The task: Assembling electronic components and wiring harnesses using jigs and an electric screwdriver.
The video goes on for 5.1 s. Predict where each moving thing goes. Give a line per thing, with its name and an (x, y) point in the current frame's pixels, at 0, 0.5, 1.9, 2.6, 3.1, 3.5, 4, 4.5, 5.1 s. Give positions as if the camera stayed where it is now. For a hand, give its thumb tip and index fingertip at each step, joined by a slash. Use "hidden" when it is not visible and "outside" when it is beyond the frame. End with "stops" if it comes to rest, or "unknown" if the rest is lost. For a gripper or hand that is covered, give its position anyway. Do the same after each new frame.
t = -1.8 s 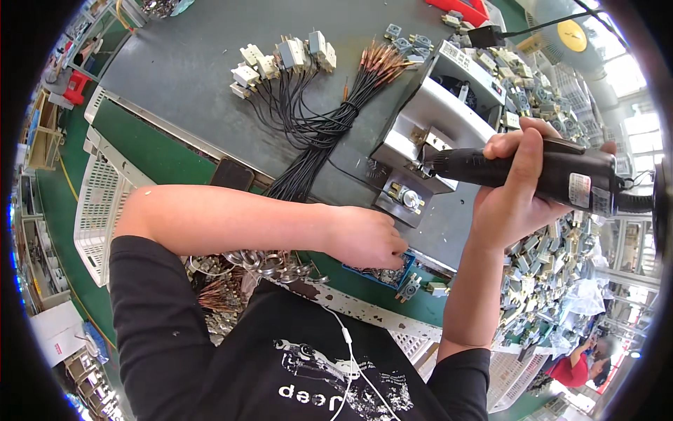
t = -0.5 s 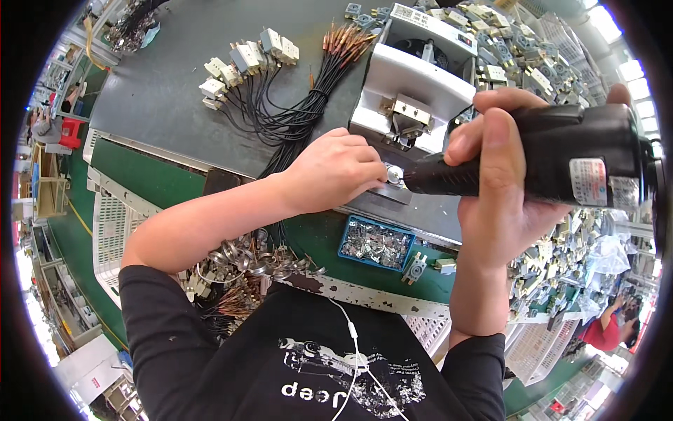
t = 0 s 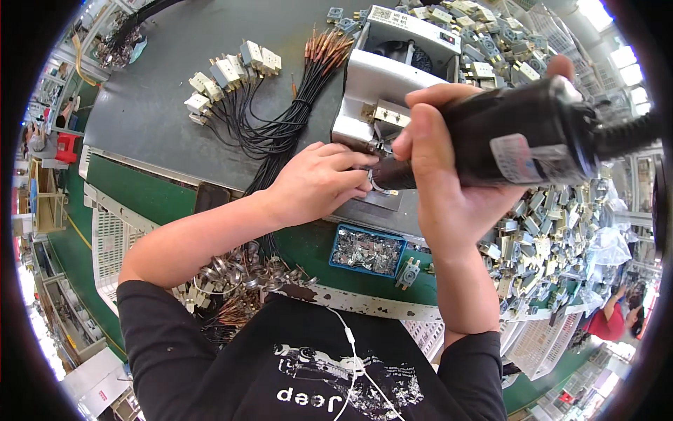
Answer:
black electric screwdriver: (489, 140) (432, 83) (513, 125) (505, 105) stops
grey and cream thermostat body: (381, 186) (381, 186) (393, 191) (254, 56) stops
grey and cream thermostat body: hidden hidden hidden (488, 147) (466, 190) (404, 193) (379, 180) (383, 183) (383, 183)
black sensor lead with metal disc: hidden hidden hidden hidden hidden hidden hidden (371, 202) (356, 214)
left hand: (360, 190)/(362, 185) (360, 188)/(361, 184) (369, 202)/(387, 183) (308, 136)/(313, 119) (338, 181)/(336, 169) (334, 168)/(337, 157) (312, 150)/(321, 136) (305, 150)/(319, 135) (341, 170)/(352, 157)
right hand: (413, 107)/(546, 62) (369, 91)/(444, 19) (486, 98)/(568, 62) (498, 172)/(495, 153) (466, 205)/(477, 174) (407, 222)/(401, 200) (381, 190)/(385, 172) (356, 218)/(347, 200) (394, 228)/(390, 211)

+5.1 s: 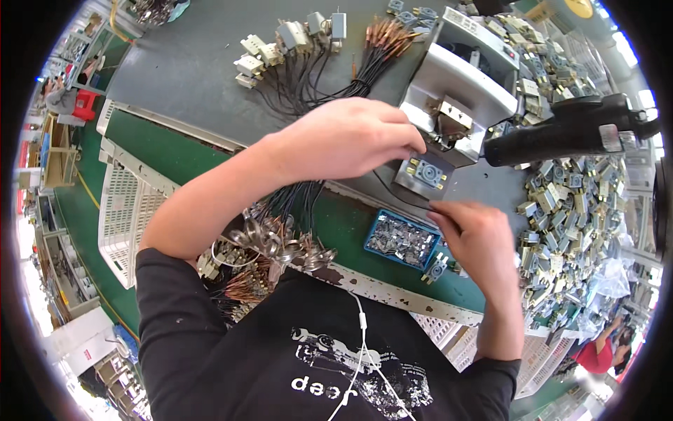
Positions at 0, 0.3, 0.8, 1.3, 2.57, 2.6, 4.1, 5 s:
black electric screwdriver: (563, 135) (563, 135) (563, 135) (563, 135) (563, 135) (563, 135) (577, 148) (560, 131)
black sensor lead with metal disc: (405, 202) (410, 210) (433, 216) (431, 201) (438, 210) (437, 210) (422, 174) (429, 176)
left hand: (400, 156)/(413, 146) (417, 177)/(426, 169) (425, 193)/(431, 180) (404, 198)/(410, 187) (412, 213)/(424, 200) (411, 214)/(421, 198) (417, 182)/(427, 165) (418, 186)/(423, 169)
right hand: (436, 222)/(436, 205) (429, 227)/(436, 207) (439, 238)/(456, 209) (451, 208)/(443, 184) (447, 220)/(466, 192) (447, 218)/(465, 190) (572, 109)/(604, 83) (562, 87)/(631, 108)

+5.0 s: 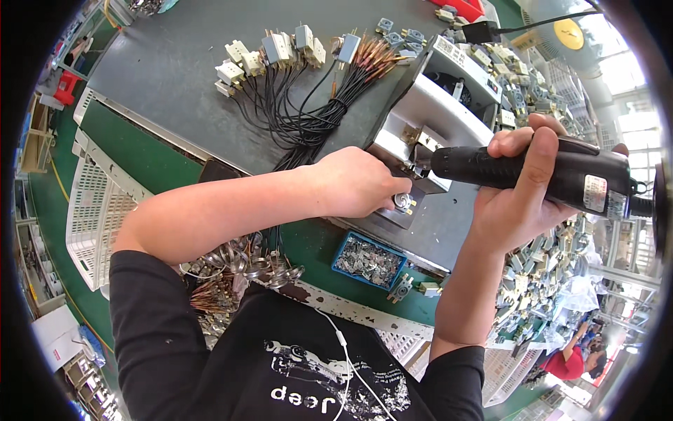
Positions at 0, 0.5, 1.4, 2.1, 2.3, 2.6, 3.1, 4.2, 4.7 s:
black electric screwdriver: (534, 172) (521, 161) (534, 171) (524, 162) (520, 154) (517, 128) (526, 198) (504, 199) (496, 200)
right hand: (542, 131)/(610, 146) (517, 114)/(598, 125) (549, 136)/(609, 137) (514, 114)/(603, 125) (501, 109)/(592, 96) (498, 91)/(567, 49) (518, 157)/(594, 150) (487, 160)/(532, 136) (467, 170)/(485, 161)

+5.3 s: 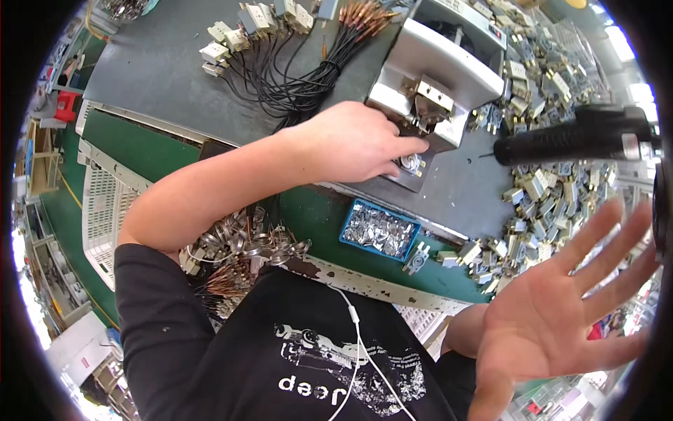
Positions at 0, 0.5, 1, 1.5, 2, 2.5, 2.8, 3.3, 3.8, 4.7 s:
black electric screwdriver: (573, 139) (573, 139) (573, 139) (551, 133) (590, 133) (553, 109) (546, 102) (535, 93) (528, 77) (559, 135)
left hand: (391, 173)/(412, 146) (394, 203)/(398, 191) (364, 236)/(362, 232) (368, 241)/(369, 235) (375, 241)/(383, 236) (385, 235)/(400, 230) (387, 236)/(400, 229) (388, 235)/(401, 229) (393, 224)/(406, 221) (389, 162)/(380, 155)

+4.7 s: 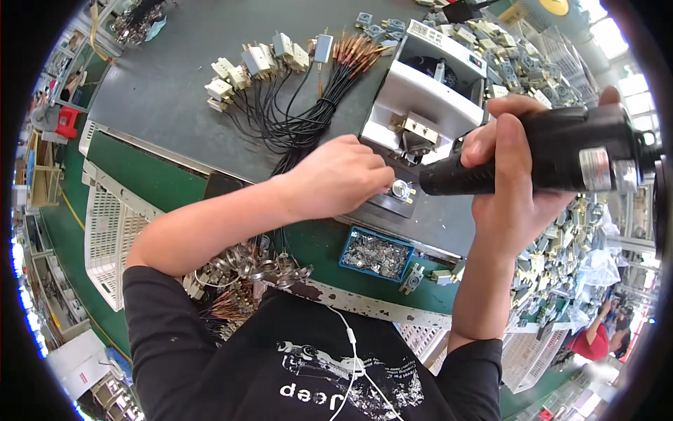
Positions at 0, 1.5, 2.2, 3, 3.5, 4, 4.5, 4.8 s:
black electric screwdriver: (531, 156) (463, 137) (545, 140) (516, 116) stops
grey and cream thermostat body: (400, 191) (400, 191) (395, 211) (257, 47) stops
grey and cream thermostat body: hidden hidden hidden (501, 210) (399, 187) stops
black sensor lead with metal disc: hidden hidden hidden hidden hidden (316, 217) (332, 197) (391, 198)
left hand: (381, 191)/(373, 185) (382, 198)/(375, 182) (372, 216)/(395, 206) (332, 164)/(351, 157) (345, 167)/(350, 158) (302, 150)/(314, 144) (306, 165)/(313, 149) (367, 177)/(369, 164)
right hand: (509, 118)/(593, 94) (405, 123)/(510, 57) (535, 112)/(573, 96) (495, 219)/(503, 201) (400, 198)/(407, 177) (342, 242)/(334, 223) (340, 247)/(343, 243) (416, 224)/(411, 205)

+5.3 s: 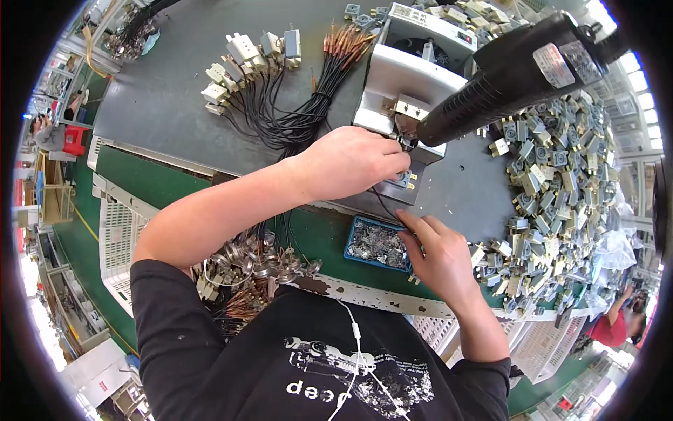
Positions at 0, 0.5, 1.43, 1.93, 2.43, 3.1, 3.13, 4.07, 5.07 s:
black electric screwdriver: (510, 82) (510, 82) (510, 82) (510, 82) (510, 82) (510, 82) (510, 82) (510, 82) (517, 103)
black sensor lead with metal disc: (386, 208) (404, 218) (407, 202) (404, 196) (408, 196) (394, 210) (396, 209) (396, 176) (399, 178)
left hand: (384, 177)/(390, 170) (389, 196)/(401, 184) (372, 201)/(374, 191) (372, 197)/(372, 185) (377, 195)/(380, 188) (380, 214)/(371, 197) (380, 214)/(374, 196) (387, 187)/(398, 170) (386, 186)/(402, 171)
right hand: (405, 236)/(402, 215) (414, 236)/(413, 216) (427, 209)/(417, 186) (426, 199)/(412, 176) (442, 194)/(426, 180) (403, 224)/(395, 201) (404, 224)/(398, 199) (540, 130)/(590, 100) (491, 50)/(572, 33)

